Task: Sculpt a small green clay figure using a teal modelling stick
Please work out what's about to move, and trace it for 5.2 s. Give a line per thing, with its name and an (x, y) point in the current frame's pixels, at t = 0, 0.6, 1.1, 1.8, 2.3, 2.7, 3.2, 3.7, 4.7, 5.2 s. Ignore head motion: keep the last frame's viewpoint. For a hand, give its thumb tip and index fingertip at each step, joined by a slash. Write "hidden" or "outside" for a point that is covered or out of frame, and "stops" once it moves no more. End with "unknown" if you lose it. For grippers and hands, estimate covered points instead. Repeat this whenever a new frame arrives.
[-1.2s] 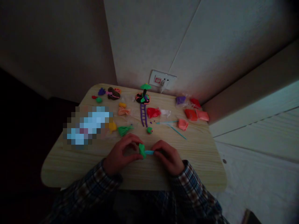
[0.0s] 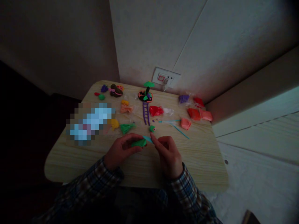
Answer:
oblong green clay piece: (140, 143) (139, 143) (140, 142) (141, 148) (141, 149) (140, 147) (145, 147) (143, 148) (142, 152) (142, 152)
teal flat-bladed modelling stick: (150, 141) (150, 139) (156, 137) (156, 146) (152, 146) (146, 143) (155, 142) (150, 152) (150, 155) (151, 152)
left hand: (144, 149)/(142, 140) (144, 148)/(143, 141) (139, 139)/(142, 142) (145, 153)/(145, 146) (145, 151)/(144, 148) (144, 148)/(144, 144) (146, 151)/(150, 140) (144, 154)/(143, 141) (143, 155)/(147, 149) (139, 157)/(147, 149)
right hand: (159, 147)/(150, 135) (159, 148)/(149, 134) (164, 145)/(156, 132) (161, 152)/(156, 151) (154, 153)/(150, 157) (150, 149)/(147, 152) (160, 146)/(156, 143) (154, 154)/(150, 151) (155, 152)/(153, 155) (155, 149)/(155, 153)

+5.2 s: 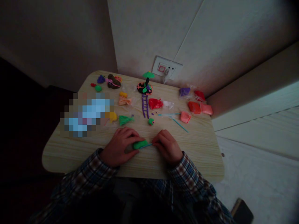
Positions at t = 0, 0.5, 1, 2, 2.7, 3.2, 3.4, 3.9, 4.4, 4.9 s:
oblong green clay piece: (141, 144) (141, 145) (140, 143) (139, 139) (141, 142) (141, 137) (142, 136) (146, 140) (142, 139) (142, 141)
teal flat-bladed modelling stick: (150, 144) (149, 147) (149, 147) (149, 140) (152, 141) (159, 134) (160, 137) (156, 144) (157, 136) (147, 140)
left hand: (138, 149)/(145, 141) (140, 154)/(145, 140) (135, 146)/(141, 137) (136, 138)/(137, 125) (139, 149)/(144, 134) (142, 146)/(144, 129) (142, 145)/(145, 127) (145, 149)/(148, 136) (144, 149)/(143, 127) (143, 148)/(144, 133)
right hand: (154, 141)/(153, 145) (153, 144)/(153, 147) (152, 144)/(152, 147) (153, 142)/(152, 146) (156, 140)/(153, 141) (153, 139)/(153, 136) (152, 142)/(150, 141) (151, 143)/(148, 145) (159, 138)/(158, 136) (151, 139)/(152, 141)

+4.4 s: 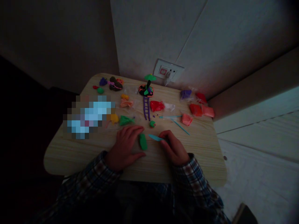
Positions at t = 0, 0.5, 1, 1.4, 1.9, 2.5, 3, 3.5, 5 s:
teal flat-bladed modelling stick: (159, 139) (149, 143) (147, 143) (150, 139) (149, 143) (145, 148) (148, 143) (156, 135) (147, 144)
left hand: (146, 152)/(145, 130) (145, 151)/(145, 135) (145, 151)/(144, 136) (146, 151)/(145, 135) (144, 152)/(145, 136) (146, 151)/(145, 136) (145, 151)/(145, 136) (139, 143)/(141, 125) (144, 147)/(145, 140)
right hand: (161, 141)/(160, 139) (152, 142)/(154, 144) (150, 143)/(153, 144) (151, 139)/(155, 141) (150, 142)/(153, 144) (149, 147)/(152, 149) (150, 143)/(154, 144) (157, 136)/(161, 138) (150, 144)/(153, 145)

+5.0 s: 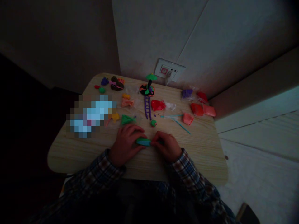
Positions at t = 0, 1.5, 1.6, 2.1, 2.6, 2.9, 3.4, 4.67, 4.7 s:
left hand: (145, 146)/(146, 139) (148, 147)/(144, 141) (148, 148)/(144, 141) (144, 144)/(144, 143) (145, 147)/(143, 143) (146, 146)/(145, 143) (145, 147)/(148, 144) (145, 146)/(143, 135) (145, 145)/(142, 135)
right hand: (151, 143)/(154, 144) (156, 144)/(158, 146) (156, 142)/(158, 146) (151, 145)/(155, 149) (149, 143)/(155, 147) (150, 146)/(157, 148) (152, 146)/(158, 150) (156, 143)/(156, 148) (156, 144)/(155, 149)

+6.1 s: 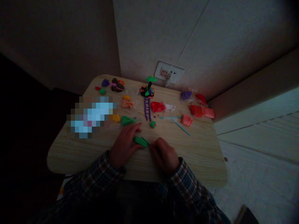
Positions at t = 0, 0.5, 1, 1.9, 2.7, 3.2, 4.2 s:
teal flat-bladed modelling stick: (148, 143) (151, 141) (159, 139) (150, 141) (165, 137) (174, 135) (163, 140)
left hand: (142, 144)/(143, 125) (141, 144)/(142, 125) (144, 146)/(144, 140) (142, 145)/(140, 143) (147, 147)/(147, 141) (144, 145)/(143, 138) (147, 147)/(147, 137)
right hand: (155, 144)/(154, 148) (154, 144)/(153, 147) (160, 145)/(159, 146) (153, 145)/(152, 148) (165, 139)/(164, 141) (176, 133)/(174, 134) (164, 135)/(163, 141)

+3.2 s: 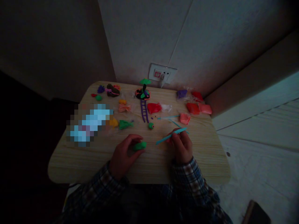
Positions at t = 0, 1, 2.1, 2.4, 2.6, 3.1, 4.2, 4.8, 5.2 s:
teal flat-bladed modelling stick: (171, 135) (161, 141) (155, 142) (154, 145) (154, 146) (150, 146) (145, 154) (144, 146) (153, 144)
left hand: (143, 148)/(142, 141) (147, 150)/(146, 139) (146, 157)/(144, 140) (146, 157)/(145, 141) (146, 157)/(144, 141) (145, 158)/(146, 140) (145, 158)/(144, 142) (144, 158)/(144, 141) (145, 167)/(140, 141)
right hand: (173, 133)/(172, 134) (162, 136)/(162, 142) (159, 142)/(156, 146) (156, 144)/(158, 150) (155, 145)/(157, 152) (151, 144)/(153, 151) (147, 151)/(150, 157) (145, 146)/(150, 152) (156, 148)/(157, 154)

